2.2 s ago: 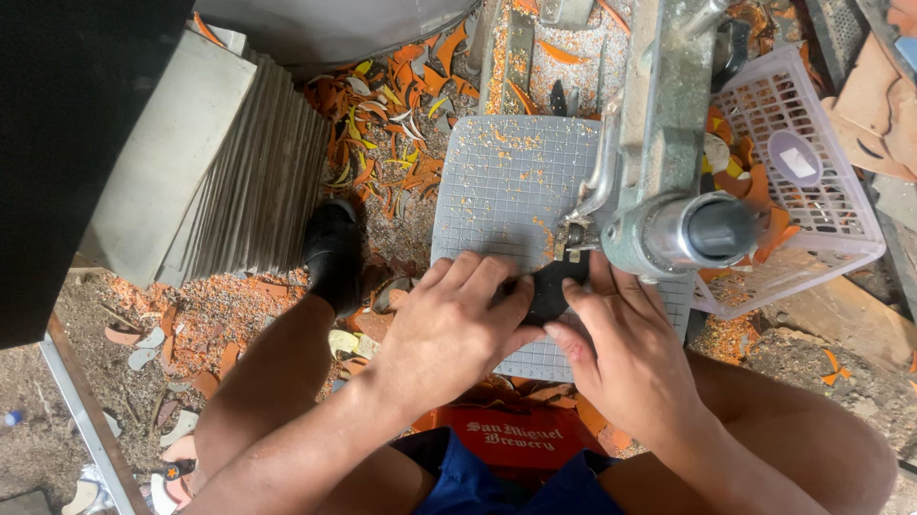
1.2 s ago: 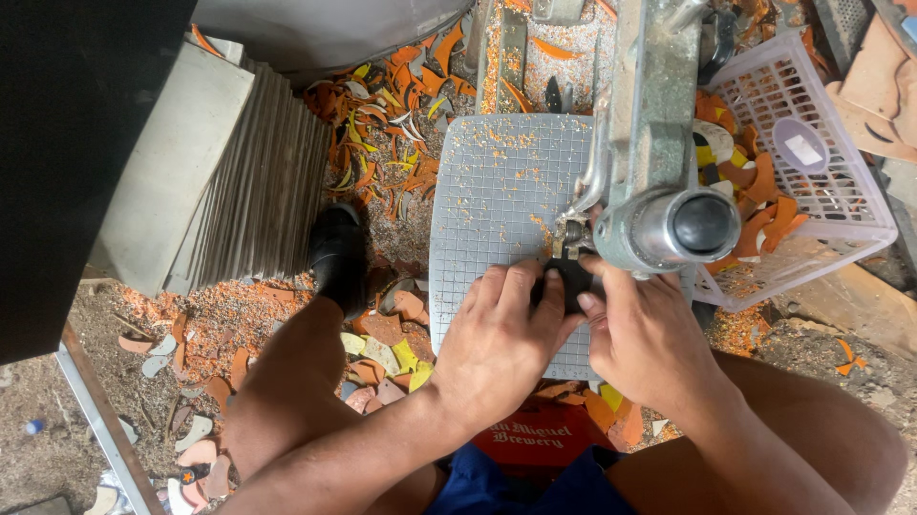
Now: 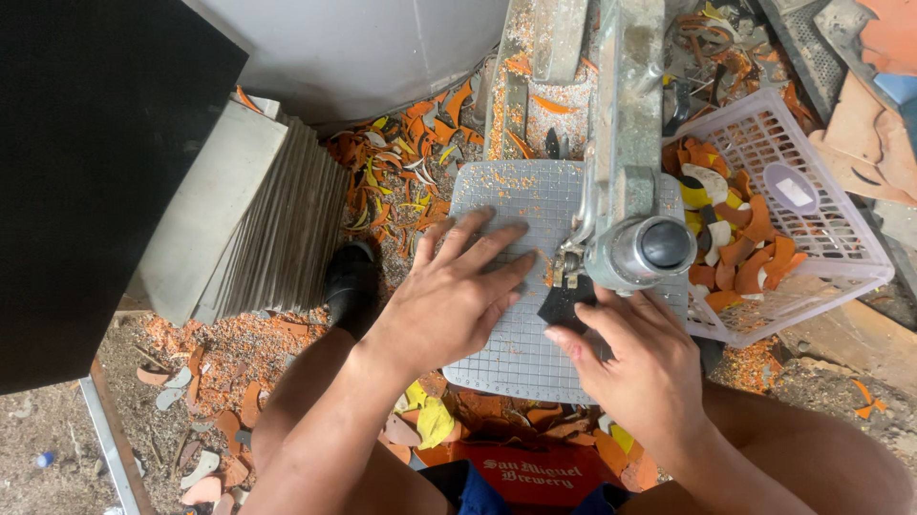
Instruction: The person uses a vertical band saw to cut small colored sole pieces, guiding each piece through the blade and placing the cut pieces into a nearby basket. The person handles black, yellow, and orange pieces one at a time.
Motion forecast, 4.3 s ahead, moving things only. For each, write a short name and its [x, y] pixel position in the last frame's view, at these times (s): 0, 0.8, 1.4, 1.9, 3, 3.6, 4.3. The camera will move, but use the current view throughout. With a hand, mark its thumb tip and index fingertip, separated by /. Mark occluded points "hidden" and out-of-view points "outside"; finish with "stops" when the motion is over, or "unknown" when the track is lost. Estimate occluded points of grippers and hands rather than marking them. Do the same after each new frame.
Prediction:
black sole piece: [567, 303] [569, 283] [562, 254] [554, 233] [552, 225] [568, 181] [754, 230]
left hand: [516, 301]/[536, 256] [537, 298]/[546, 247] [536, 296]/[539, 245] [537, 292]/[535, 240] [534, 285]/[529, 236] [518, 258]/[560, 222] [430, 188]/[408, 149]
right hand: [555, 335]/[585, 309] [579, 316]/[593, 299] [582, 304]/[600, 297] [588, 294]/[600, 285] [597, 277]/[617, 262] [627, 249]/[635, 220] [754, 275]/[782, 257]

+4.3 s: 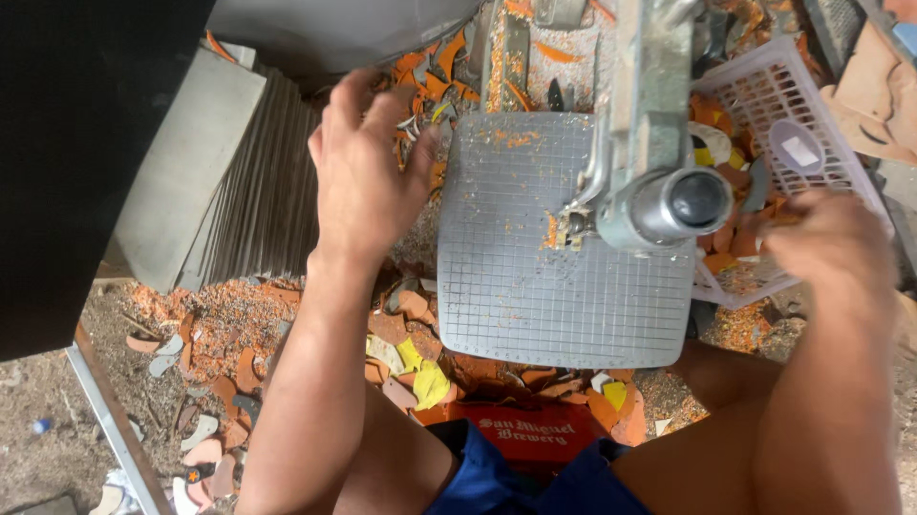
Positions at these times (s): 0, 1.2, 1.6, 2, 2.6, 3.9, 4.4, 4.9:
yellow sole piece: hidden hidden hidden hidden [535, 408] [582, 281] [581, 274] [582, 271]
left hand: [433, 133]/[410, 89] [443, 222]/[430, 166] [450, 235]/[434, 178] [446, 237]/[435, 178] [447, 231]/[436, 187] [555, 329]/[540, 288] [553, 320]/[543, 267] [563, 317]/[548, 259]
right hand: [755, 231]/[784, 213] [481, 322]/[489, 311] [499, 308]/[506, 299] [491, 326]/[497, 319] [582, 439]/[577, 420] [617, 308]/[601, 276] [612, 299]/[598, 274] [618, 289]/[601, 268]

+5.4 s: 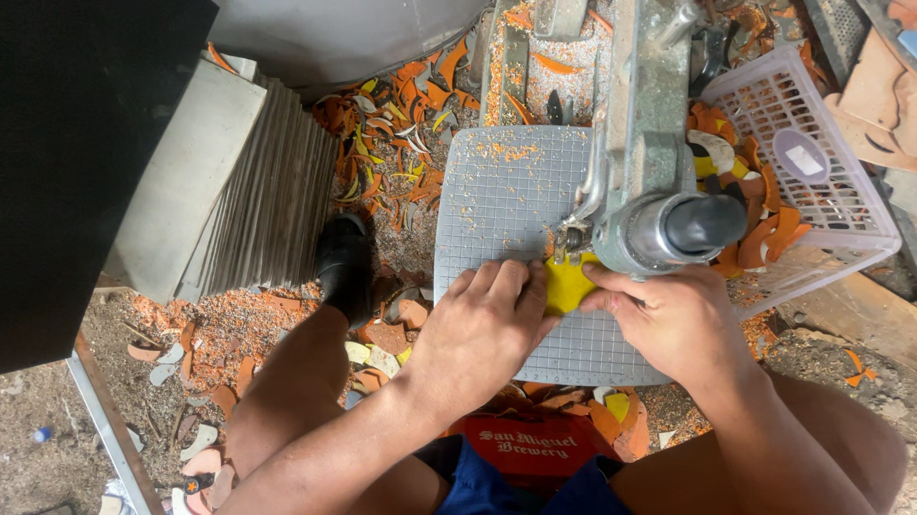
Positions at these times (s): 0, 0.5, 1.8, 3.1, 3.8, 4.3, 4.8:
yellow sole piece: [567, 283] [571, 278] [567, 264] [568, 241] [560, 220] [552, 205] [548, 198]
left hand: [552, 328]/[537, 274] [560, 319]/[540, 263] [574, 318]/[541, 252] [526, 266]/[543, 252] [526, 266]/[540, 248] [528, 259]/[535, 249] [528, 256]/[529, 249]
right hand: [609, 290]/[590, 266] [617, 283]/[604, 268] [609, 250]/[615, 231] [565, 298]/[588, 267] [581, 277]/[596, 250] [582, 266]/[601, 232] [587, 260]/[605, 221]

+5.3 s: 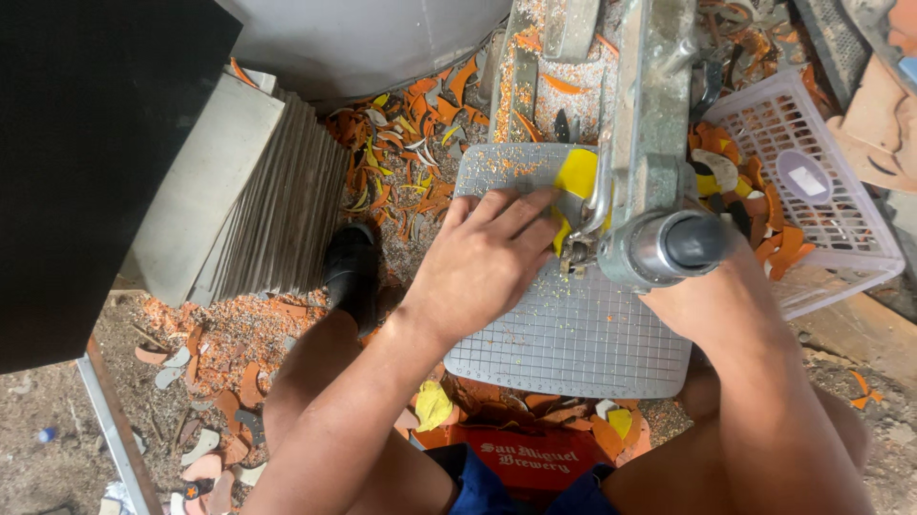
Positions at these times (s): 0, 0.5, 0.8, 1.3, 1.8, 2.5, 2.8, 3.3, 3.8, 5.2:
yellow sole piece: [579, 176] [777, 185] hidden hidden hidden hidden hidden hidden hidden hidden
orange sole piece: hidden hidden hidden hidden hidden [589, 413] [570, 365] [563, 315] [568, 304] [580, 298]
left hand: [541, 257]/[554, 223] [412, 145]/[377, 69] [447, 228]/[433, 201] [446, 249]/[429, 232] [452, 256]/[435, 231] [481, 309]/[473, 282] [535, 407]/[545, 349] [530, 378]/[542, 315] [542, 355]/[547, 303] [569, 342]/[560, 290]
right hand: [633, 262]/[648, 244] [806, 194]/[851, 173] [650, 284]/[666, 271] [509, 365]/[517, 355] [548, 362]/[554, 359] [620, 402]/[608, 372] [612, 337]/[625, 297] [581, 357]/[591, 306] [564, 351]/[593, 298] [584, 331]/[602, 283]

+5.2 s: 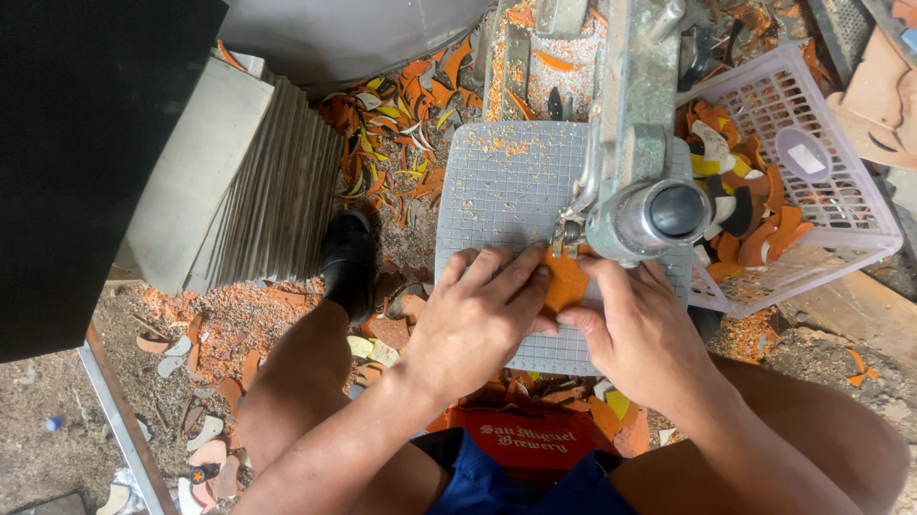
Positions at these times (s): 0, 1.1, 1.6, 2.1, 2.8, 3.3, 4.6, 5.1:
orange sole piece: [563, 282] [568, 271] [559, 277] [568, 267] [570, 250] [562, 227] [557, 162] [714, 154]
left hand: [551, 325]/[542, 274] [567, 321]/[543, 266] [511, 294]/[532, 262] [536, 305]/[541, 264] [551, 306]/[544, 253] [545, 297]/[543, 246] [546, 264]/[542, 210] [507, 240]/[555, 195]
right hand: [569, 315]/[586, 266] [582, 298]/[581, 235] [547, 319]/[579, 284] [573, 298]/[589, 274] [599, 280]/[598, 259] [601, 269]/[601, 262] [613, 219]/[613, 207] [716, 181]/[740, 165]

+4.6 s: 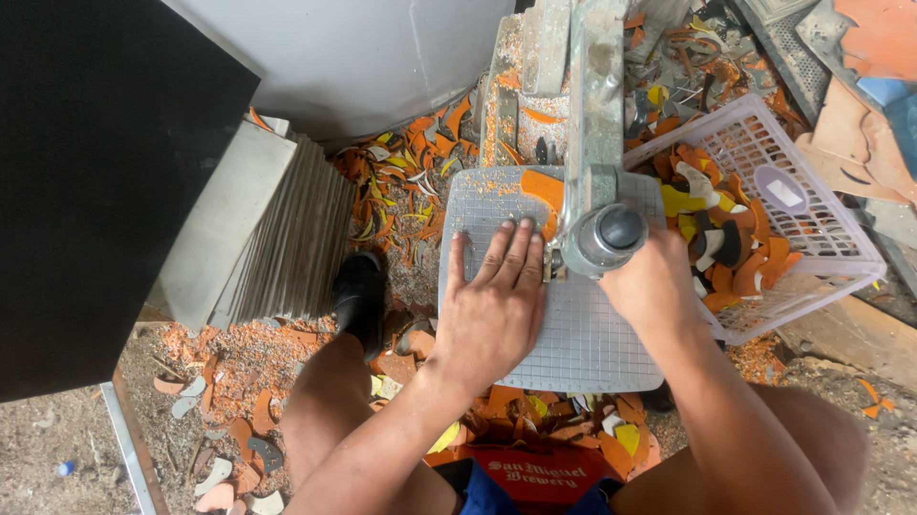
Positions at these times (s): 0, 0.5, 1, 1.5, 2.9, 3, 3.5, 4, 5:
orange sole piece: [546, 193] [688, 185] hidden hidden hidden hidden hidden hidden hidden
small orange offcut: hidden [539, 238] [522, 256] [506, 239] hidden hidden hidden hidden hidden
orange sole piece: hidden hidden hidden hidden [520, 429] [535, 370] [547, 333] [554, 317] [545, 310]
left hand: [538, 284]/[534, 235] [502, 262]/[544, 221] [507, 262]/[512, 248] [499, 254]/[514, 239] [437, 308]/[438, 282] [461, 349]/[472, 314] [522, 361]/[519, 326] [532, 347]/[526, 312] [516, 330]/[515, 300]
right hand: [600, 244]/[600, 233] [692, 208]/[713, 195] [698, 238]/[728, 217] [668, 267]/[681, 250] [533, 408]/[515, 376] [549, 355]/[538, 325] [566, 391]/[565, 329] [577, 366]/[571, 309] [560, 360]/[561, 302]

